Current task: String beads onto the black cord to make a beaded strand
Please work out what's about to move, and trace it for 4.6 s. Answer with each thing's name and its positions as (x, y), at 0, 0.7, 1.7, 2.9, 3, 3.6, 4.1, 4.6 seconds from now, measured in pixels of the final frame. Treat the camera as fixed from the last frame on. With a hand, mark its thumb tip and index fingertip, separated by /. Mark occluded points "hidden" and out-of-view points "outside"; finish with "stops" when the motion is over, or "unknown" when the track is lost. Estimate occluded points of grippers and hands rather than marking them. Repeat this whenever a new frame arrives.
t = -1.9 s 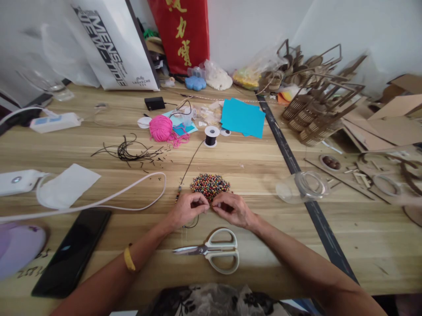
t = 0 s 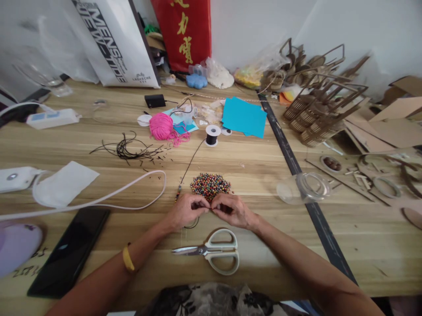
right hand: (213, 212)/(212, 211) (213, 212)/(211, 211) (214, 213)/(212, 214) (237, 190)/(236, 190) (238, 192)/(237, 192) (224, 203)/(222, 204) (215, 210)/(215, 209) (215, 210)/(214, 209)

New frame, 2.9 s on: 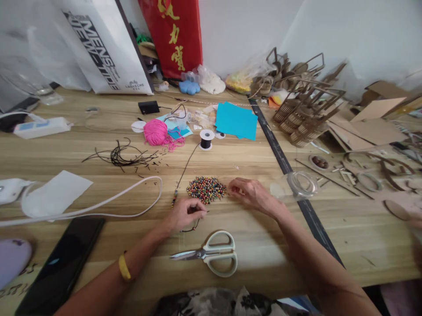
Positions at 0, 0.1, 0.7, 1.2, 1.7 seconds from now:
right hand: (232, 192)/(231, 192) (234, 193)/(232, 194) (220, 205)/(218, 207) (211, 212)/(212, 212) (211, 212)/(211, 212)

